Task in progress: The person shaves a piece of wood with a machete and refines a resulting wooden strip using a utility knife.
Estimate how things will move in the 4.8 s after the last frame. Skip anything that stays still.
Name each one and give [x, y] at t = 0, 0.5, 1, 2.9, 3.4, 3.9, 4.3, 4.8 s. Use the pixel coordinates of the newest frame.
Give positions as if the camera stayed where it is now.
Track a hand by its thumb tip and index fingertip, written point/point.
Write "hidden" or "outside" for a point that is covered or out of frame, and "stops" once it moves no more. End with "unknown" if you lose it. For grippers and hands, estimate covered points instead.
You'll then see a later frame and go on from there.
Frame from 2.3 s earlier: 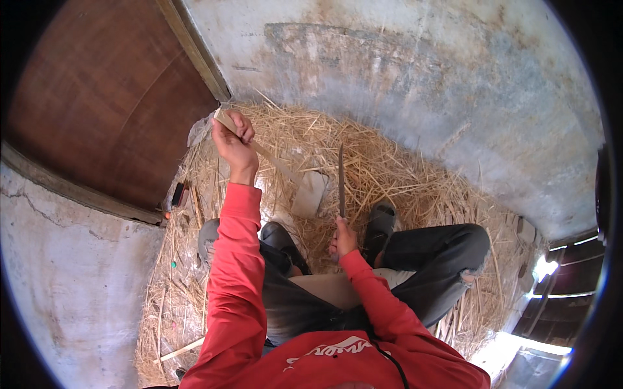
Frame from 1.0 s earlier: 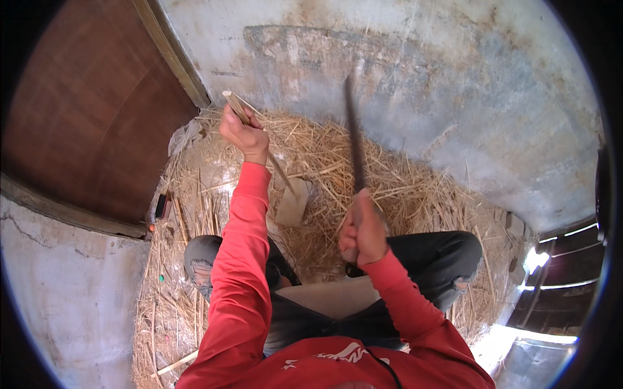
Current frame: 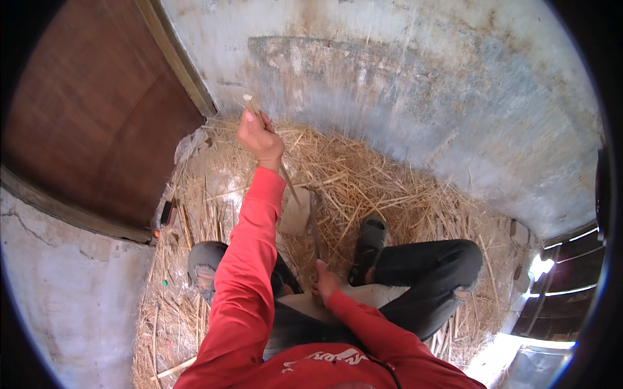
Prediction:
long pale wooden strip: [275, 156] [286, 155] [271, 160] [257, 108] [242, 114] [263, 167] [264, 169] [255, 173]
machete: [315, 236] [318, 235] [375, 175] [313, 240] [315, 245] [324, 232] [330, 191] [321, 230]
left hand: [247, 112]/[267, 119] [263, 107]/[277, 123] [242, 115]/[256, 127] [267, 106]/[270, 120] [248, 111]/[255, 125] [235, 117]/[242, 127] [231, 117]/[241, 128] [216, 136]/[232, 144]
right hand: [318, 257]/[315, 273] [325, 249]/[322, 260] [342, 234]/[328, 243] [323, 251]/[318, 268] [317, 253]/[316, 267] [320, 250]/[318, 262] [324, 241]/[319, 253] [325, 248]/[322, 264]

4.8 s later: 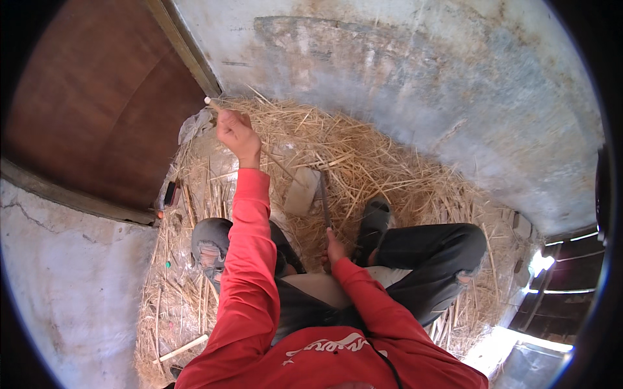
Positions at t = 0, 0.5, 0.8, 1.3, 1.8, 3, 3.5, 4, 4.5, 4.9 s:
long pale wooden strip: [261, 148] [246, 165] [245, 167] [244, 166] [243, 166] [267, 160] [269, 160] [247, 171] [240, 246] [255, 276]
machete: [326, 209] [314, 232] [309, 236] [305, 238] [312, 183] [336, 169] [344, 172] [317, 210] [403, 163] [467, 174]
left hand: [221, 110]/[238, 119] [187, 141]/[212, 142] [186, 142]/[210, 147] [185, 139]/[206, 144] [190, 141]/[211, 149] [225, 121]/[241, 133] [227, 120]/[242, 133] [190, 146]/[211, 153] [117, 296]/[135, 289] [115, 314]/[129, 312]
right hand: [329, 228]/[326, 244] [312, 237]/[315, 250] [308, 240]/[311, 248] [305, 241]/[309, 248] [320, 221]/[319, 238] [329, 219]/[324, 235] [336, 220]/[326, 235] [321, 232]/[320, 246] [359, 207]/[366, 214] [409, 208]/[416, 219]

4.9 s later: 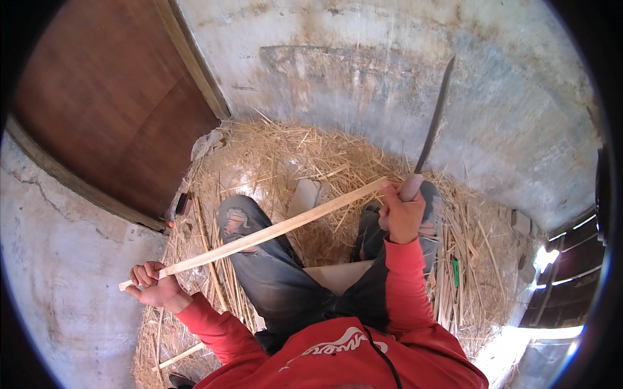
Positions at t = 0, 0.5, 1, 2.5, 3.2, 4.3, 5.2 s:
long pale wooden strip: [258, 237] [266, 244] [271, 229] [360, 241] [352, 206] [301, 192] [308, 172]
machete: [427, 144] [436, 138] [494, 202] [435, 272] stops
green utility knife: [456, 271] [456, 271] [456, 271] [454, 265] [457, 265] [348, 228] [303, 200]
left hand: [123, 286]/[137, 283] [129, 283]/[143, 282] [147, 276]/[160, 272] [310, 261]/[306, 250] [308, 259]/[303, 252] [291, 246]/[293, 225] [293, 248]/[303, 233]
right hand: [386, 182]/[394, 192] [396, 194]/[409, 194] [459, 225]/[461, 231] [449, 267]/[456, 269] [464, 261]/[467, 265] [347, 241]/[341, 224] [315, 210]/[327, 209]

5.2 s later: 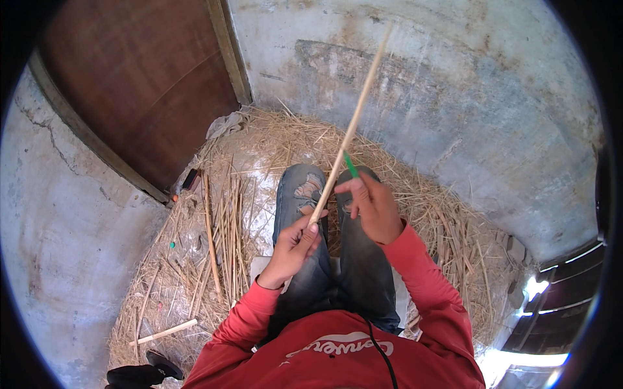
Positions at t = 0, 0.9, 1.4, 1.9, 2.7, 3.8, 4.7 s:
long pale wooden strip: [341, 156] [341, 162] [309, 180] [326, 96] [331, 122] [343, 121] [344, 126]
green utility knife: [351, 168] [346, 193] [459, 117] [359, 92] [336, 137] [358, 141] [413, 120]
left hand: [317, 226]/[326, 214] [317, 228]/[320, 215] [284, 257]/[293, 245] [317, 130]/[327, 125] [323, 146]/[326, 147] [329, 155]/[332, 147] [327, 168]/[334, 162]
right hand: [345, 190]/[356, 192] [341, 194]/[357, 197] [458, 119]/[458, 133] [357, 96]/[363, 102] [335, 137]/[343, 143] [355, 142]/[358, 146] [410, 119]/[417, 140]

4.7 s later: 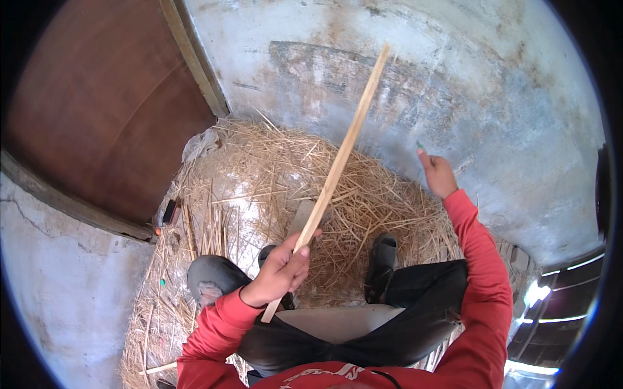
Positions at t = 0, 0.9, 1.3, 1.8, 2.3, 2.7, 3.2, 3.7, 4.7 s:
long pale wooden strip: [331, 183] [359, 211] [337, 194] [371, 234] [317, 182] [326, 187] [322, 205] [341, 208] [323, 191]
green utility knife: [422, 150] [433, 143] [349, 207] [458, 148] [352, 203] [324, 229] [340, 205] [451, 145] [336, 212]
left hand: [309, 251]/[320, 233] [321, 273]/[326, 248] [320, 251]/[319, 225] [307, 295]/[316, 270] [301, 240]/[302, 219] [307, 244]/[302, 225] [310, 253]/[308, 232] [303, 274]/[307, 250] [311, 242]/[319, 240]
right hand: [418, 152]/[425, 174] [427, 150]/[426, 167] [343, 213]/[361, 222] [451, 146]/[453, 160] [346, 207]/[356, 212] [320, 234]/[341, 235] [333, 213]/[348, 215] [447, 143]/[448, 157] [329, 220]/[338, 221]

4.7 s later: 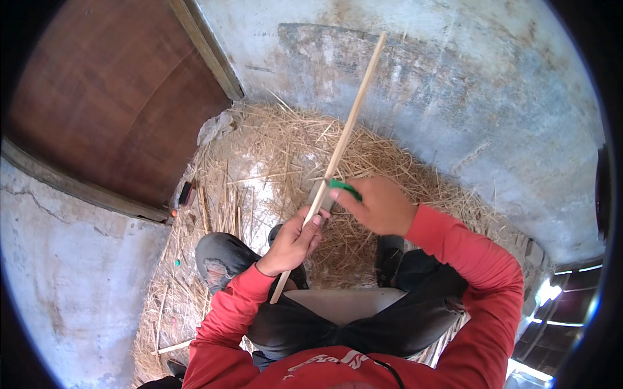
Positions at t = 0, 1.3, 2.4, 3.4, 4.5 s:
long pale wooden strip: [332, 167] [329, 191] [336, 199] [336, 184] [322, 187]
green utility knife: [345, 189] hidden [378, 153] [407, 146] [330, 203]
left hand: [319, 218]/[327, 217] [310, 229]/[310, 223] [306, 240]/[305, 227] [312, 236]/[320, 235] [307, 229]/[311, 225]
right hand: [335, 196]/[347, 198] [375, 140]/[386, 146] [369, 156]/[378, 171] [405, 146]/[410, 156] [325, 210]/[342, 208]

